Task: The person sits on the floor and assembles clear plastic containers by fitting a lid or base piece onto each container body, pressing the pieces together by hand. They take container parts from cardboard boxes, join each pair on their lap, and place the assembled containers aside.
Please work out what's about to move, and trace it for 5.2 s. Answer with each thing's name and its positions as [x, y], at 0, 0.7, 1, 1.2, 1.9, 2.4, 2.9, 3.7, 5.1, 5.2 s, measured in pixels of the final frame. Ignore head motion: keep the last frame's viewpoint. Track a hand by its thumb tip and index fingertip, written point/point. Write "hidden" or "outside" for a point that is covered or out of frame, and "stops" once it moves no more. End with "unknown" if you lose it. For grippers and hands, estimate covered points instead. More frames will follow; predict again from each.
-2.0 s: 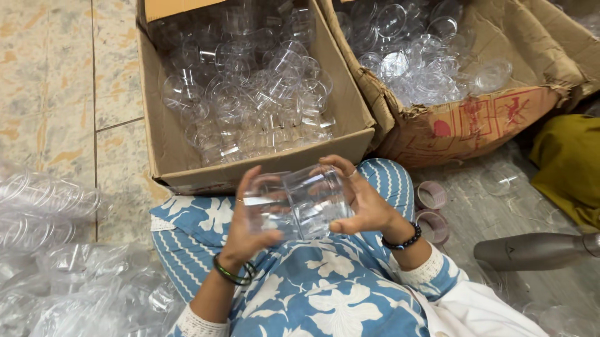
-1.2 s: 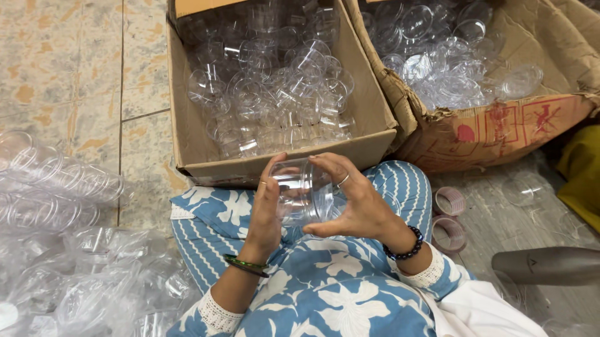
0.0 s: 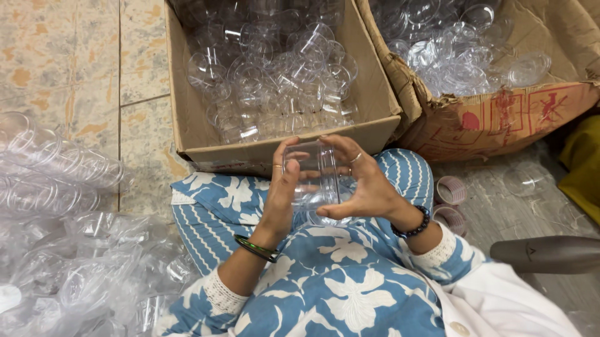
clear plastic container body: [306, 173] [306, 177] [311, 201] [307, 208] [306, 231] [308, 233] [309, 231] [274, 204] hidden hidden
clear round plastic lid: [330, 173] [329, 178] [326, 202] [324, 209] [326, 231] [324, 229] [323, 228] [273, 202] hidden hidden
clear plastic container body: hidden hidden hidden hidden [331, 201] [331, 201] [331, 201] hidden [329, 213] [327, 214]
left hand: [289, 164]/[294, 141] [323, 200]/[299, 135] [326, 228]/[313, 176] [322, 236]/[312, 193] [320, 255]/[307, 213] [323, 267]/[303, 206] [325, 264]/[303, 207] [289, 236]/[255, 198] [269, 198]/[258, 188] [282, 188]/[273, 178]
right hand: [319, 213]/[322, 140] [321, 216]/[317, 148] [315, 237]/[306, 175] [318, 245]/[304, 187] [326, 261]/[301, 212] [326, 256]/[304, 208] [316, 255]/[301, 207] [283, 192]/[273, 190] [323, 226]/[319, 187] [332, 238]/[326, 196]

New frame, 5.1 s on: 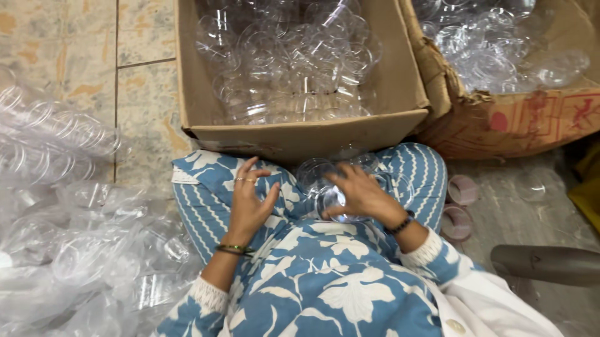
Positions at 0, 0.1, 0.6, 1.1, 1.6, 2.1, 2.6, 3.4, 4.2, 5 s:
clear plastic container body: [334, 202] [332, 203] [306, 178] [280, 175] [299, 184] [306, 184] [309, 186] [304, 182] [301, 187] [303, 177]
clear round plastic lid: hidden hidden hidden [371, 187] [322, 178] [334, 181] [335, 184] [329, 180] [326, 185] [322, 176]
left hand: [274, 183]/[263, 172] [289, 174]/[280, 162] [320, 209]/[289, 144] [264, 177]/[268, 152] [276, 179]/[285, 153] [287, 169]/[296, 149] [286, 169]/[299, 154] [279, 164]/[291, 150] [281, 168]/[292, 155] [325, 205]/[312, 148]
right hand: [327, 215]/[326, 175] [335, 229]/[333, 185] [349, 178]/[351, 145] [378, 196]/[382, 176] [321, 197]/[318, 151] [328, 217]/[334, 147] [327, 222]/[333, 155] [317, 218]/[316, 147] [317, 224]/[318, 154] [311, 198]/[316, 144]

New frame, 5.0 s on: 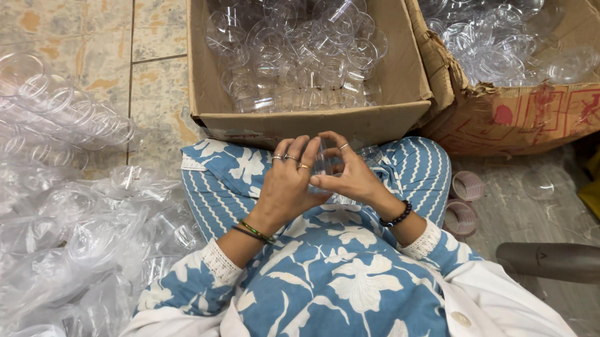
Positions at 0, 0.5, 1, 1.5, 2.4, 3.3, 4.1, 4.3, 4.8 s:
clear plastic container body: [307, 167] [317, 174] [320, 172] [315, 172] [281, 167] [115, 167] hidden hidden hidden
clear round plastic lid: [326, 166] [336, 173] [334, 170] [331, 172] [282, 164] [114, 165] hidden hidden hidden
left hand: [328, 194]/[316, 137] [329, 201]/[313, 144] [332, 199]/[320, 142] [320, 199]/[309, 142] [272, 176]/[253, 157] [112, 159]/[109, 182] [285, 92]/[281, 68] [299, 111]/[294, 92] [308, 126]/[299, 107]
right hand: [315, 186]/[321, 135] [327, 198]/[322, 139] [323, 196]/[326, 139] [321, 197]/[321, 141] [292, 168]/[287, 140] [338, 154]/[334, 130] [322, 193]/[323, 171] [376, 185]/[382, 168] [364, 219]/[382, 181]

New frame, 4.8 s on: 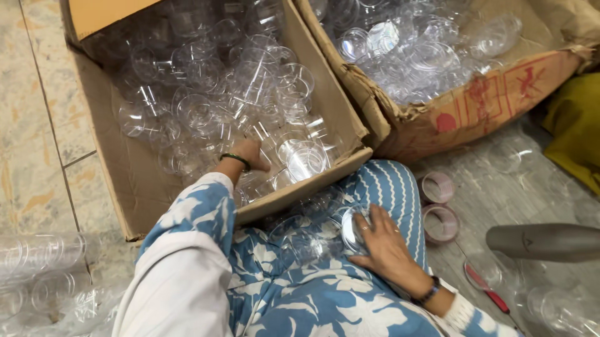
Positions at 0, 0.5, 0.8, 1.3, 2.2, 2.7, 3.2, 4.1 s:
clear plastic container body: [260, 148] [275, 203] [264, 227] [279, 238] [284, 237] [283, 242] [279, 238] [271, 224]
clear round plastic lid: [356, 229] [305, 208] [295, 233] [307, 235] [312, 234] [310, 238] [301, 229] [287, 219]
left hand: [267, 168]/[254, 150] [271, 212]/[260, 187] [250, 246]/[241, 189] [242, 230]/[261, 195] [243, 228]/[265, 198] [242, 232]/[265, 202] [250, 227]/[260, 201] [233, 219]/[251, 197]
right hand: [350, 257]/[356, 213] [295, 253]/[307, 187] [285, 283]/[296, 215] [295, 284]/[303, 217] [300, 284]/[307, 218] [300, 297]/[306, 221] [305, 262]/[301, 208] [290, 270]/[288, 208]

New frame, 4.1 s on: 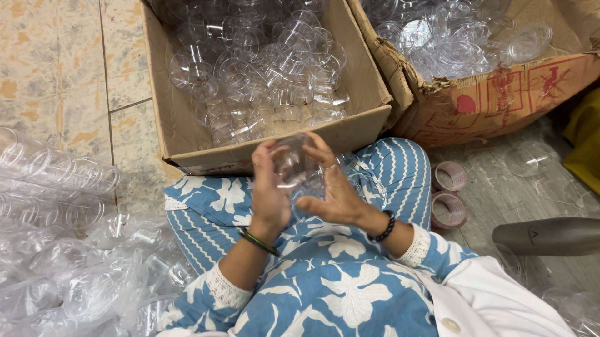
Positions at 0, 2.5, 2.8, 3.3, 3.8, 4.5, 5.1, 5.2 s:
clear plastic container body: hidden hidden hidden [290, 74] [226, 137] [277, 168] [304, 174] [302, 171]
clear round plastic lid: hidden hidden hidden hidden hidden [374, 173] [329, 171] [329, 170]
clear plastic container body: hidden hidden hidden [317, 60] [323, 196] [326, 198] hidden hidden
left hand: [260, 154]/[277, 144] [230, 89]/[216, 78] [268, 86]/[258, 76] [303, 104]/[262, 46] [182, 134]/[231, 112] [238, 152]/[281, 142] [276, 163]/[291, 146] [278, 162]/[290, 143]

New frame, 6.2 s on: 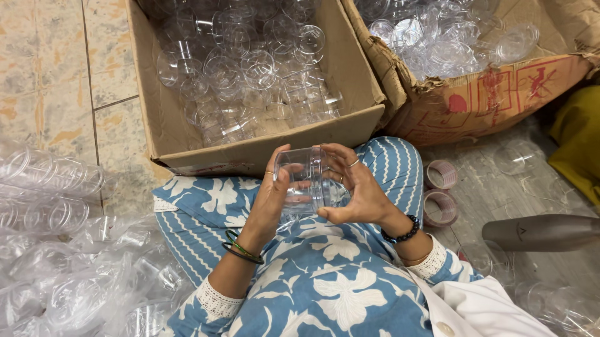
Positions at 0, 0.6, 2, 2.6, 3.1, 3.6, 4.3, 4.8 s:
clear plastic container body: [297, 181] [298, 179] [264, 180] [66, 211] hidden hidden hidden hidden
clear round plastic lid: [322, 179] [318, 176] [262, 176] [65, 208] hidden hidden hidden hidden
clear plastic container body: hidden hidden hidden hidden [283, 201] [259, 176] [284, 178] [293, 180]
clear round plastic lid: hidden hidden hidden hidden hidden [332, 163] [308, 169] [319, 177]
left hand: [280, 173]/[287, 147] [312, 212]/[295, 145] [250, 199]/[235, 173] [29, 207]/[48, 221] [184, 207]/[165, 196] [231, 181]/[248, 156] [249, 162]/[281, 148] [266, 167]/[285, 151]
right hand: [322, 214]/[324, 146] [317, 202]/[317, 141] [282, 186]/[273, 148] [326, 129]/[329, 116] [296, 189]/[296, 183] [336, 161]/[336, 147] [313, 187]/[317, 164] [306, 214]/[311, 142]

